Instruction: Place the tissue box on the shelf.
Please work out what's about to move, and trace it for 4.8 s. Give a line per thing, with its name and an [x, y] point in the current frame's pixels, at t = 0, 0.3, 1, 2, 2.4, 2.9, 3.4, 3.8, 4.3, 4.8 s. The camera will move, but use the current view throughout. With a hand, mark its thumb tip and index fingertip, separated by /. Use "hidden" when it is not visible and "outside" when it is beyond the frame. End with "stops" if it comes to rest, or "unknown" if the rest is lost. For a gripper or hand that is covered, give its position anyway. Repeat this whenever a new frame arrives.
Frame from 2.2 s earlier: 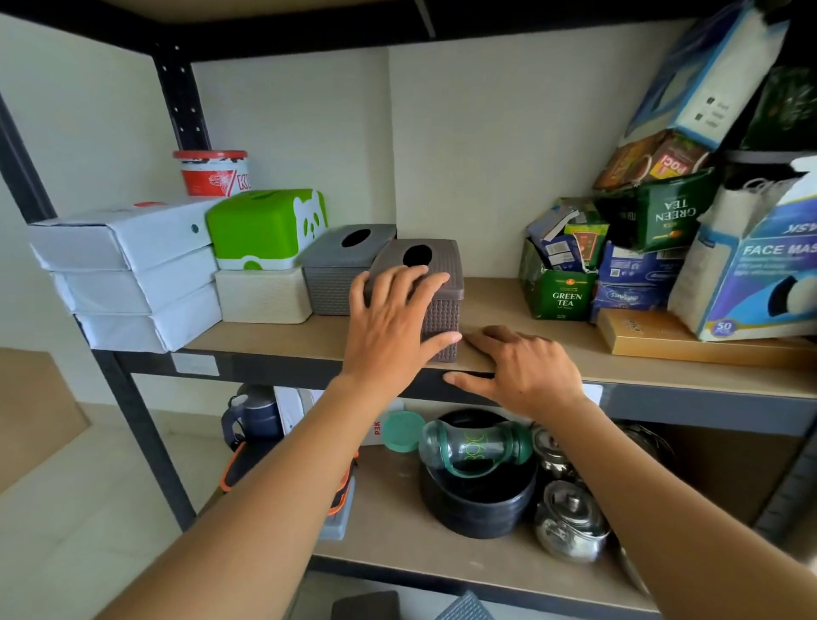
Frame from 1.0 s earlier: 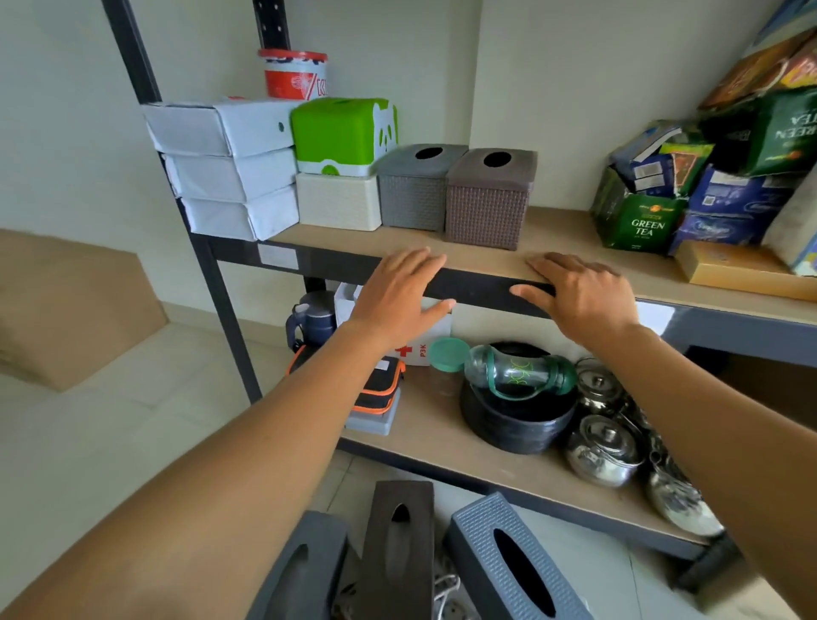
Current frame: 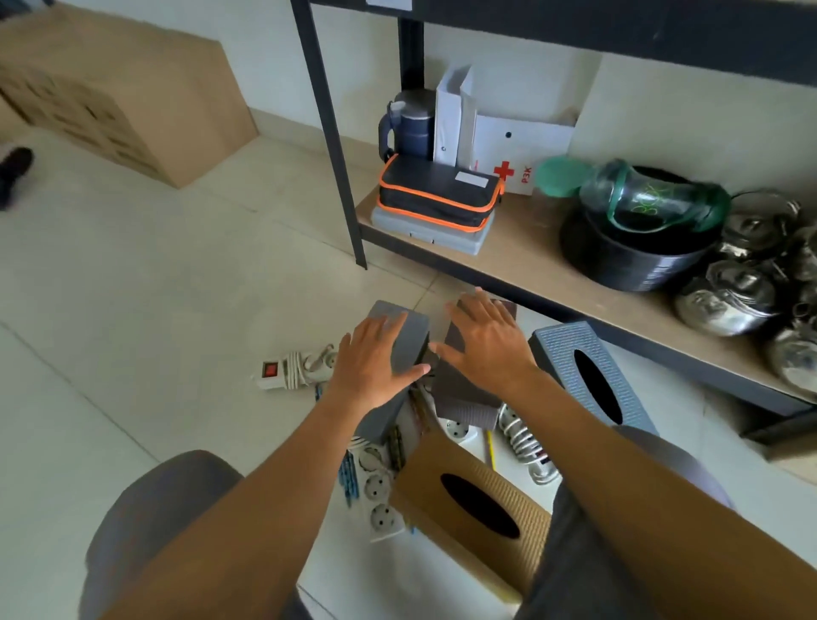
blue-gray woven tissue box: [398, 345] [398, 345] [369, 335] outside outside outside outside outside outside outside
left hand: [427, 365]/[401, 311] [403, 438]/[375, 368] [392, 384]/[372, 350] outside outside outside outside outside outside outside
right hand: [432, 342]/[446, 299] [421, 354]/[437, 314] [421, 330]/[437, 310] [629, 60]/[655, 31] outside outside outside outside outside outside

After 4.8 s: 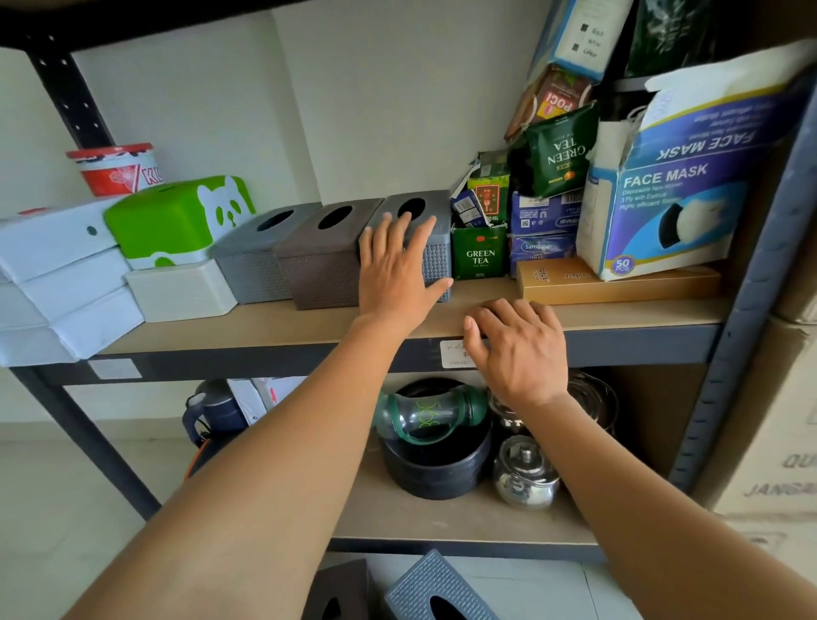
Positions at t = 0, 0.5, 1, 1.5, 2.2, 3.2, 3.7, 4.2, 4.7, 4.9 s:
blue-gray woven tissue box: [416, 236] [392, 281] stops
blue-gray woven tissue box: [437, 593] [437, 593] [437, 593] outside [421, 618] [397, 338] [384, 225] [362, 203] [371, 191] [387, 190]
left hand: [449, 273]/[426, 213] [424, 385]/[405, 327] [406, 578]/[386, 510] outside outside/[347, 595] [304, 398]/[298, 343] [325, 364]/[328, 309] stops
right hand: [475, 311]/[486, 321] [462, 333]/[480, 310] [427, 569]/[445, 489] outside/[449, 618] outside/[431, 608] [400, 450]/[414, 329] [376, 276]/[390, 187] [297, 141]/[344, 120] [320, 226]/[340, 143] [341, 217]/[363, 147]

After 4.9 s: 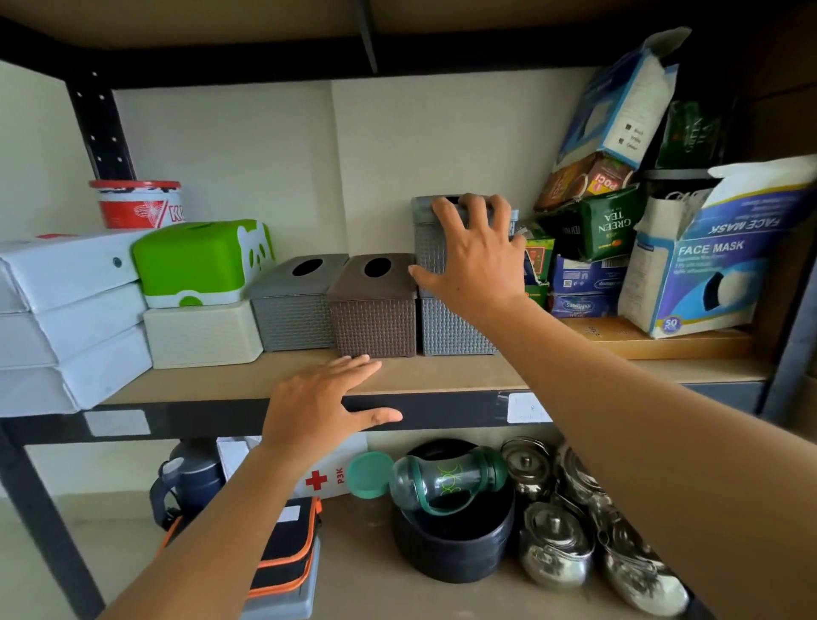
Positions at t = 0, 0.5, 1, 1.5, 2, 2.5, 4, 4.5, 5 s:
brown woven tissue box: outside outside outside outside outside outside outside [265, 372] [323, 282]
left hand: [398, 412]/[381, 354] [399, 409]/[379, 357] [391, 432]/[363, 384] [403, 618]/[373, 547] outside outside outside [317, 418]/[282, 372] [374, 277]/[343, 245]
right hand: [413, 264]/[440, 202] [399, 269]/[437, 181] [416, 396]/[430, 325] [419, 595]/[434, 504] outside outside [383, 466]/[410, 414] [419, 399]/[439, 363] [421, 400]/[436, 360]

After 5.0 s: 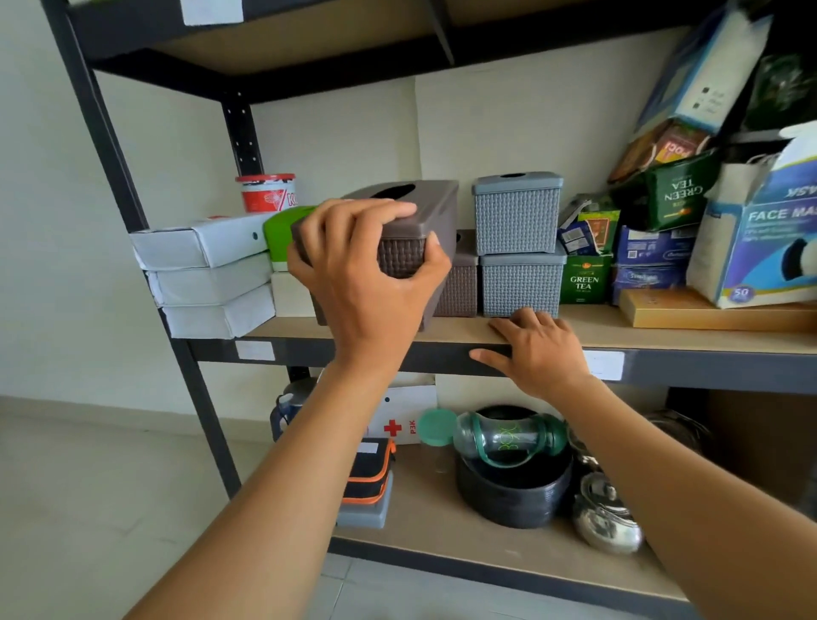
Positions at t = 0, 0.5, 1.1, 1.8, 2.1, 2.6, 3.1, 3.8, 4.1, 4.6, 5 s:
brown woven tissue box: [393, 240] [430, 226] [436, 221] [441, 219] stops
left hand: [427, 234]/[406, 211] [454, 216]/[438, 200] [466, 260]/[422, 192] [479, 252]/[438, 186] [478, 254]/[437, 197] [445, 330]/[414, 290] [432, 453]/[405, 402] outside/[414, 611] outside outside outside
right hand: [474, 349]/[493, 320] [473, 349]/[494, 324] [475, 340]/[499, 315] [495, 313]/[514, 274] [498, 312]/[514, 274] [495, 315]/[515, 274] [450, 447]/[462, 391] outside/[445, 601] outside outside outside

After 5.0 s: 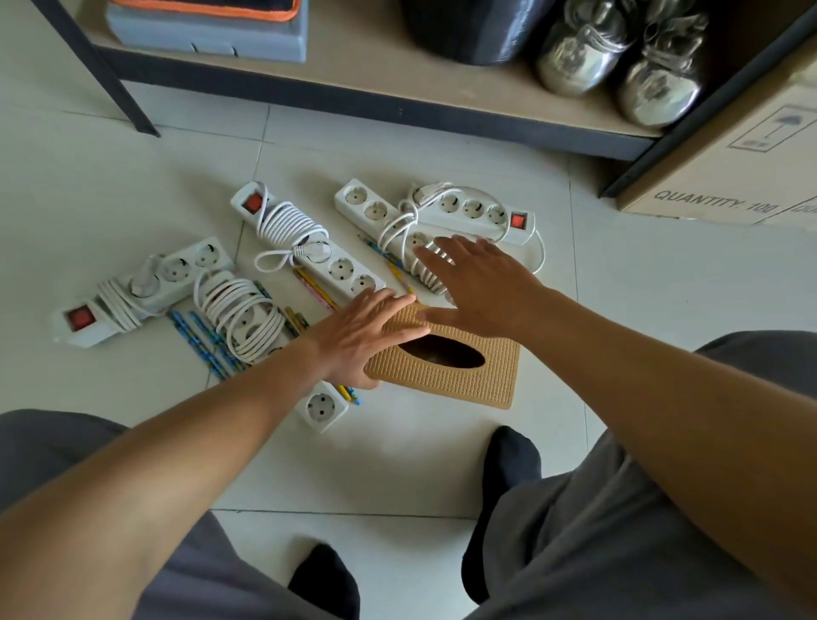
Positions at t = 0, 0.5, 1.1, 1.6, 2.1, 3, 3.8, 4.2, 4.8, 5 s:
tan woven tissue box: [443, 354] [407, 271] outside outside hidden hidden hidden hidden hidden hidden
left hand: [376, 384]/[424, 320] [362, 330]/[377, 272] [313, 168]/[292, 58] outside unknown
right hand: [417, 311]/[416, 239] [404, 218]/[418, 164] outside outside outside outside outside outside outside outside

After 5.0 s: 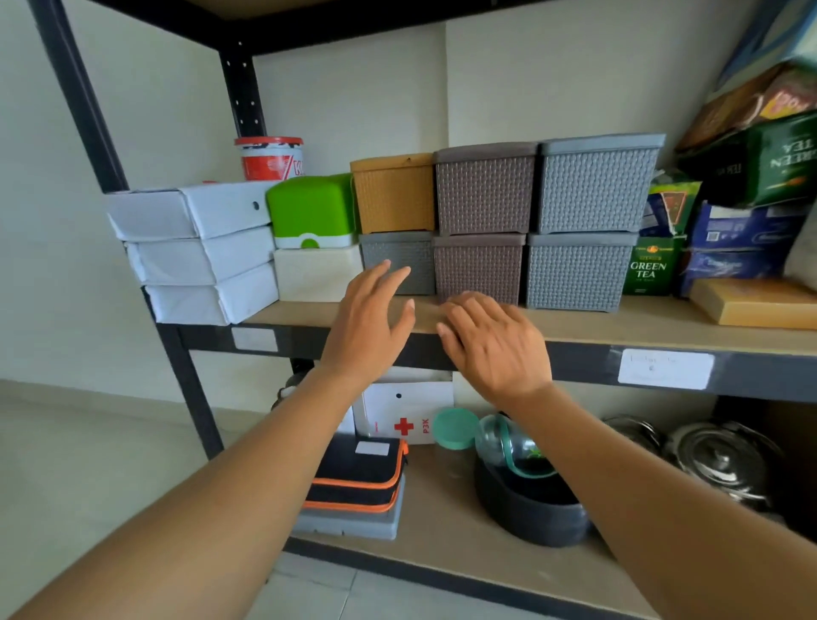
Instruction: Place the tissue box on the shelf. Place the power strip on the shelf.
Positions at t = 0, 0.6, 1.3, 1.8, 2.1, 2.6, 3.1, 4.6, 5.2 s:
left hand: [410, 299]/[403, 263] [368, 421]/[358, 373] outside outside outside outside outside unknown
right hand: [445, 321]/[452, 313] [407, 443]/[420, 375] outside outside outside outside outside unknown

